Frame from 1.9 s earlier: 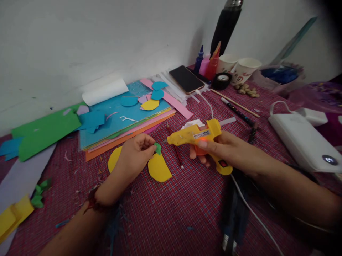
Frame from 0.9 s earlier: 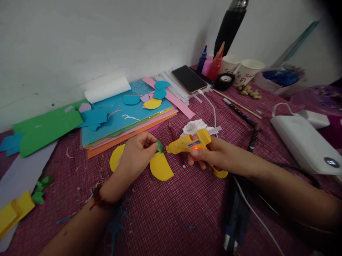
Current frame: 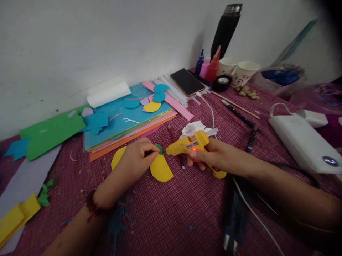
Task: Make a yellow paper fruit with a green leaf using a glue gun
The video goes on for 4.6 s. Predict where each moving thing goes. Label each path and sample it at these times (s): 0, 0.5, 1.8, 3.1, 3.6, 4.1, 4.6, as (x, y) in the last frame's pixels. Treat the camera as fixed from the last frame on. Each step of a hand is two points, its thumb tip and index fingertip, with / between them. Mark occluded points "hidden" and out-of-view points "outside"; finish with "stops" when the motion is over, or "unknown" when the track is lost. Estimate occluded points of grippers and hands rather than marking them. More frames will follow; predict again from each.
yellow hot glue gun: (194, 145) (193, 146) (212, 132) (205, 133) (209, 135) (216, 141) (194, 165)
yellow folded paper fruit: (161, 169) (161, 169) (161, 169) (157, 158) (127, 166) (170, 187) (173, 199)
green paper leaf: (159, 149) (158, 148) hidden (163, 150) (112, 149) (154, 171) (154, 185)
left hand: (156, 152)/(160, 156) (154, 147)/(155, 147) (142, 175)/(146, 161) (161, 169)/(160, 172) (131, 175)/(130, 163) (182, 197)/(171, 185) (168, 201)/(159, 210)
right hand: (185, 153)/(190, 164) (183, 155)/(188, 165) (192, 143)/(196, 146) (188, 136)/(189, 144) (191, 136)/(190, 147) (194, 149)/(194, 160) (182, 171)/(178, 178)

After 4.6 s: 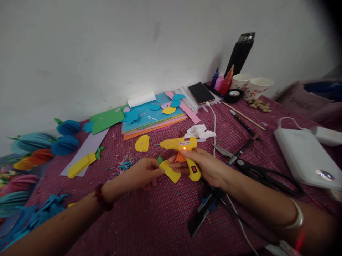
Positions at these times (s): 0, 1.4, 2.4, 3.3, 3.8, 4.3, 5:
yellow hot glue gun: (184, 146) (233, 149) stops
yellow folded paper fruit: (170, 171) (150, 177) (152, 189) (148, 202) (145, 207) (142, 208) (143, 209)
green paper leaf: (160, 160) (141, 161) (132, 175) (149, 177) (149, 178) (148, 179) (149, 175)
left hand: (167, 171)/(160, 176) (148, 187)/(130, 147) (141, 184)/(145, 173) (150, 191)/(145, 189) (149, 196)/(147, 191) (148, 196)/(153, 188) (150, 196)/(153, 188)
right hand: (178, 152)/(174, 155) (171, 180)/(169, 165) (136, 180)/(138, 182) (149, 174)/(153, 173) (149, 175)/(152, 175) (149, 175)/(152, 176) (143, 186)/(150, 177)

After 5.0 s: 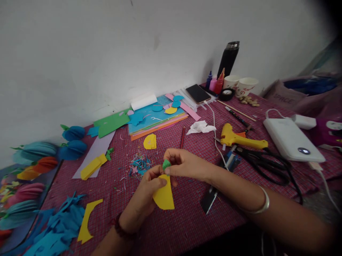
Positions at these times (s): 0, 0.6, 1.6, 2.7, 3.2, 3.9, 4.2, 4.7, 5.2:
yellow folded paper fruit: (164, 193) (165, 192) (164, 191) (168, 183) (163, 187) (162, 178) (163, 187) (161, 173) (164, 159)
green paper leaf: (166, 164) (166, 165) (167, 165) (163, 161) (163, 162) (150, 158) (148, 164) (153, 155) (152, 148)
left hand: (169, 181)/(170, 176) (170, 181)/(168, 176) (169, 180)/(164, 177) (168, 174)/(163, 176) (167, 176)/(164, 176) (158, 168)/(160, 163) (157, 175)/(164, 165) (157, 167)/(159, 161) (160, 165)/(157, 161)
right hand: (163, 172)/(167, 166) (165, 174)/(167, 166) (165, 173)/(167, 168) (165, 153)/(167, 163) (161, 166)/(170, 166) (162, 158)/(167, 170) (162, 179)/(155, 190) (162, 172)/(167, 170) (168, 159)/(170, 163)

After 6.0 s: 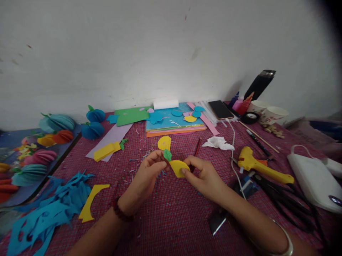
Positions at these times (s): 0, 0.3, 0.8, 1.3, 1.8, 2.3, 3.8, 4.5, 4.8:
yellow hot glue gun: (252, 162) (252, 162) (252, 162) (252, 162) (252, 162) (252, 162) (252, 162) (285, 147) (216, 184)
yellow folded paper fruit: (180, 169) (179, 170) (179, 169) (183, 163) (183, 162) (183, 161) (173, 170) (168, 168) (169, 172)
green paper leaf: (167, 155) (166, 158) (167, 160) (172, 153) (174, 149) (174, 147) (165, 151) (159, 149) (166, 151)
left hand: (168, 163)/(168, 157) (168, 159)/(165, 159) (166, 159)/(165, 159) (166, 159)/(164, 162) (127, 136)/(126, 138) (131, 140)/(129, 140) (173, 170)/(169, 168) (170, 170)/(165, 167) (170, 172)/(169, 166)
right hand: (183, 169)/(184, 174) (183, 171)/(185, 176) (183, 170)/(184, 175) (188, 165)/(187, 169) (188, 163)/(187, 168) (186, 163)/(187, 167) (222, 157)/(217, 146) (278, 154)/(266, 143) (222, 194)/(206, 167)

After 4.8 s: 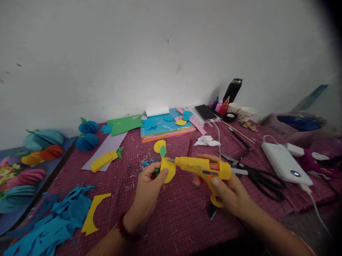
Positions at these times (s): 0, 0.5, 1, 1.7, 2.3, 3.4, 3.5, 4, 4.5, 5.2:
yellow hot glue gun: (206, 171) (204, 172) (203, 172) (202, 174) (200, 175) (200, 178) (205, 177) (207, 181) (216, 174) (238, 147)
yellow folded paper fruit: (168, 170) (170, 174) (170, 174) (169, 174) (168, 173) (166, 170) (167, 170) (170, 173) (171, 172) (166, 159)
green paper leaf: (163, 151) (165, 153) (166, 154) (165, 154) (164, 154) (160, 151) (161, 151) (166, 154) (167, 154) (157, 145)
small green paper stem piece: (157, 171) (159, 174) (159, 175) (158, 175) (157, 175) (155, 170) (156, 170) (158, 184) (161, 198) (161, 198)
left hand: (169, 170)/(167, 165) (172, 172)/(169, 170) (171, 173)/(169, 170) (170, 173)/(169, 172) (168, 172)/(169, 172) (167, 168)/(165, 167) (169, 168)/(165, 169) (172, 171)/(169, 174) (171, 173)/(168, 174) (168, 168)/(166, 164)
right hand: (211, 176)/(197, 159) (205, 177)/(195, 162) (204, 179)/(194, 164) (201, 183)/(195, 166) (200, 184)/(194, 167) (201, 188)/(194, 168) (205, 190)/(198, 166) (206, 195)/(200, 169) (213, 186)/(208, 163) (238, 151)/(235, 142)

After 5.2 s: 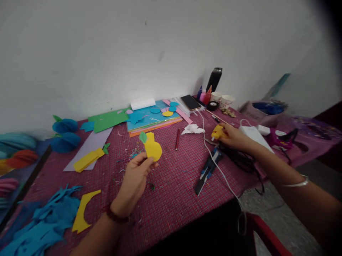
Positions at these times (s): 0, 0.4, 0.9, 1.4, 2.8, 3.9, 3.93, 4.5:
yellow folded paper fruit: (153, 150) (161, 155) (169, 151) (169, 156) (167, 160) (164, 163) stops
green paper leaf: (143, 137) (152, 142) (163, 138) (160, 143) (158, 147) (154, 152) stops
small green paper stem piece: (152, 187) (152, 187) (152, 187) (159, 177) (154, 156) stops
left hand: (156, 158)/(154, 154) (162, 162)/(161, 159) (151, 190)/(145, 190) (151, 183)/(152, 184) (155, 159)/(155, 157) (156, 157)/(150, 161) stops
right hand: (219, 135)/(216, 128) (169, 156)/(165, 146) (168, 146)/(170, 148) (166, 150)/(168, 151) (164, 157)/(167, 156) (162, 161)/(163, 161) stops

